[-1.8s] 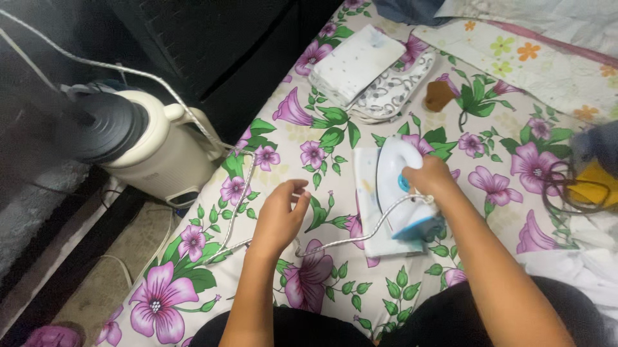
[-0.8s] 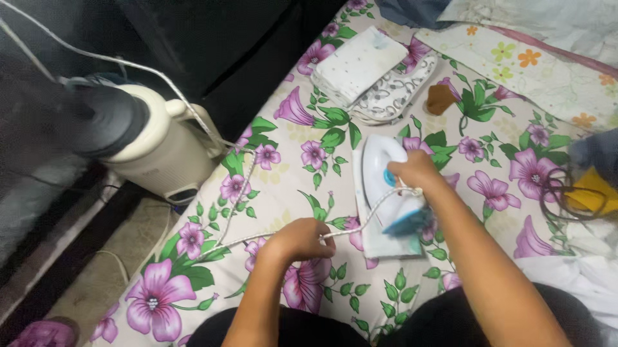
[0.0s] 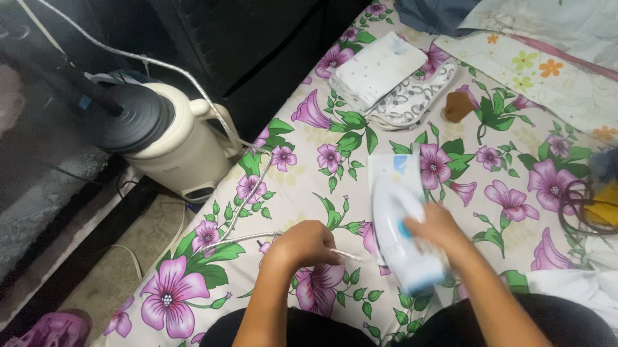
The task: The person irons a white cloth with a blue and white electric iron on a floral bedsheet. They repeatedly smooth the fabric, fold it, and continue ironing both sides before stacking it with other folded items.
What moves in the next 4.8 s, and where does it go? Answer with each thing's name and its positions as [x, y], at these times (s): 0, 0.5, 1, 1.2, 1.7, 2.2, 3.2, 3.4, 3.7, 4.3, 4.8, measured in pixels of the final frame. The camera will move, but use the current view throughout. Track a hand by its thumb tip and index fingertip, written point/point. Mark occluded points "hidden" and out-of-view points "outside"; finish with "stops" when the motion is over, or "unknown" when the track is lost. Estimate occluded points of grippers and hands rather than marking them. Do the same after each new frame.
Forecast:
blue and white electric iron: [408, 236] [400, 237] [409, 255] [417, 249] [421, 226] [439, 230] [530, 257] [490, 253] [396, 241] [394, 242] [406, 215]
white cloth with blue and yellow prints: [396, 183] [396, 183] [396, 183] [396, 183] [396, 183] [396, 183] [475, 197] [430, 221] [383, 199] stops
left hand: [338, 264]/[326, 256] [337, 268]/[326, 257] [338, 279]/[326, 266] [339, 284]/[331, 266] [366, 274]/[339, 270] [369, 181]/[361, 180] [412, 217]/[422, 201] [386, 252]/[377, 248] [342, 265]/[322, 268] [336, 241]/[318, 256] [337, 241]/[315, 254]
right hand: [410, 225]/[414, 228] [400, 222]/[408, 219] [410, 240]/[421, 238] [422, 237]/[429, 240] [425, 215]/[430, 219] [442, 216]/[441, 217] [546, 251]/[539, 264] [497, 245]/[498, 250] [389, 229]/[392, 226] [393, 230]/[398, 227] [406, 204]/[410, 202]

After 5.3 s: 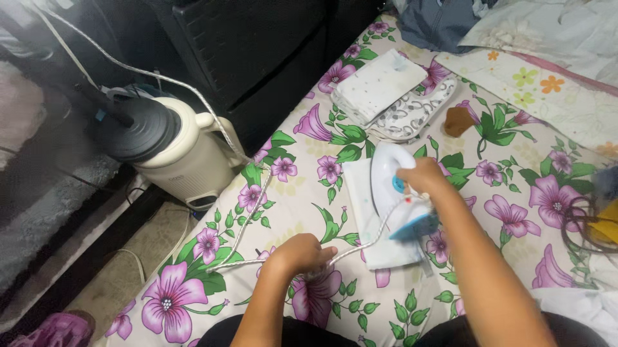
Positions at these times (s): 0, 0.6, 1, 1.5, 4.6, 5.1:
blue and white electric iron: [400, 191] [351, 209] [289, 172] [302, 171] stops
white cloth with blue and yellow prints: [375, 217] [375, 217] [375, 217] [375, 217] [391, 63] [410, 68]
left hand: [335, 251]/[312, 264] [283, 242]/[264, 265] [247, 219]/[249, 240] [286, 234]/[285, 251] unknown
right hand: [400, 174]/[404, 175] [363, 228]/[364, 204] [298, 211]/[300, 190] [331, 225]/[340, 190] [371, 98]/[372, 88] [381, 92]/[397, 74]

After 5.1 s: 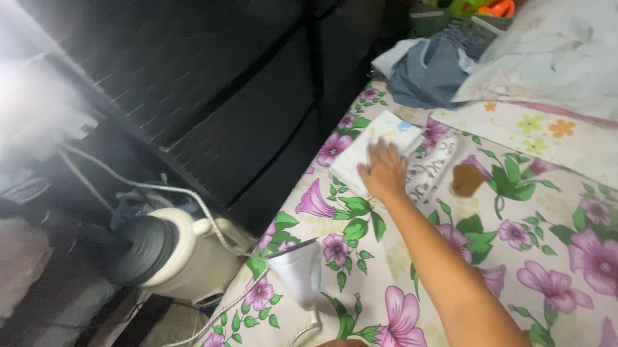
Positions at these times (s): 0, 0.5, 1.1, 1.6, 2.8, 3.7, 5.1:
blue and white electric iron: [297, 272] [297, 272] [297, 272] [297, 272] [297, 272] [363, 332] outside
white cloth with blue and yellow prints: [377, 147] [349, 166] stops
right hand: [356, 169]/[368, 148] [477, 215]/[495, 188] outside outside [443, 340]/[426, 308] outside/[373, 342] outside

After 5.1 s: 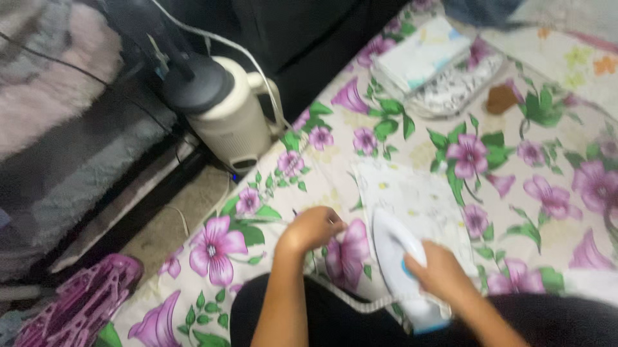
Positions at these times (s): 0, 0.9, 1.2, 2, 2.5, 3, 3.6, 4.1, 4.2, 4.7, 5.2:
blue and white electric iron: [406, 268] [386, 196] [398, 250] [374, 202] [391, 236] [395, 240] [397, 233] [403, 228] [402, 233] [431, 218] [418, 182]
white bunny-print cloth: [415, 212] [415, 212] [415, 212] [415, 212] [415, 212] [415, 212] [415, 212] [456, 199] [446, 201] [436, 192] [445, 193]
left hand: [344, 225]/[336, 226] [341, 216]/[335, 207] [340, 215]/[334, 205] [345, 218]/[340, 206] [342, 209]/[337, 201] [338, 208]/[332, 200] [335, 208]/[329, 201] [380, 141]/[381, 138] [408, 148]/[408, 146] [440, 157]/[435, 151] [429, 134]/[431, 127]
right hand: [403, 249]/[408, 248] [383, 180]/[394, 190] [396, 237]/[403, 239] [370, 187]/[381, 193] [391, 221]/[399, 229] [390, 226]/[398, 231] [396, 218]/[402, 224] [397, 223]/[403, 230] [393, 228]/[407, 229] [412, 230]/[421, 206] [408, 176]/[418, 156]

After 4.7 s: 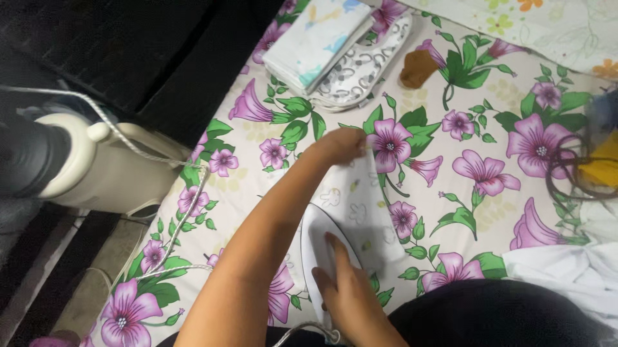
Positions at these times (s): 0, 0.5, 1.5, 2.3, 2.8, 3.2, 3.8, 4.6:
blue and white electric iron: [326, 262] [317, 213] [330, 260] [331, 226] [359, 231] [367, 259] [377, 252] [379, 186]
white bunny-print cloth: [355, 207] [356, 214] [321, 215] [315, 216] [325, 218] [330, 220] [330, 220] [319, 236]
left hand: [363, 157]/[359, 151] [339, 141]/[341, 131] [285, 172]/[280, 171] [285, 173]/[278, 168] [285, 176]/[279, 168] [288, 202]/[289, 190] [298, 243]/[295, 231] [290, 210]/[291, 202]
right hand: [316, 274]/[330, 236] [312, 204]/[321, 176] [328, 248]/[334, 218] [327, 211]/[338, 185] [358, 215]/[370, 188] [367, 239]/[378, 211] [382, 230]/[393, 207] [380, 162]/[390, 145]

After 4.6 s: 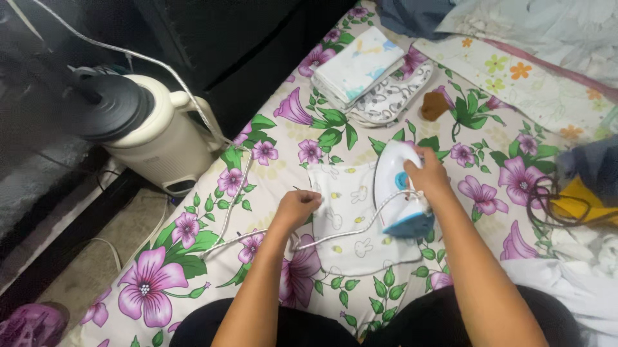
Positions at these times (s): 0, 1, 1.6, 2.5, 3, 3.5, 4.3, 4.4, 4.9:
blue and white electric iron: [402, 189] [372, 202] [361, 200] [376, 232] [361, 222] [347, 207] [383, 206] [388, 190] [404, 194]
white bunny-print cloth: [359, 218] [344, 212] stops
left hand: [319, 202]/[319, 196] [311, 209]/[309, 180] [311, 210]/[308, 181] [307, 211]/[308, 182] [308, 211]/[305, 194] [307, 208]/[300, 199] [320, 208]/[315, 187] [320, 207]/[315, 188] [317, 210]/[314, 206]
right hand: [407, 167]/[414, 156] [372, 184]/[377, 167] [361, 182]/[368, 163] [374, 217]/[374, 195] [354, 205]/[350, 180] [338, 186]/[341, 162] [384, 187]/[392, 169] [387, 169]/[394, 157] [408, 175]/[418, 161]

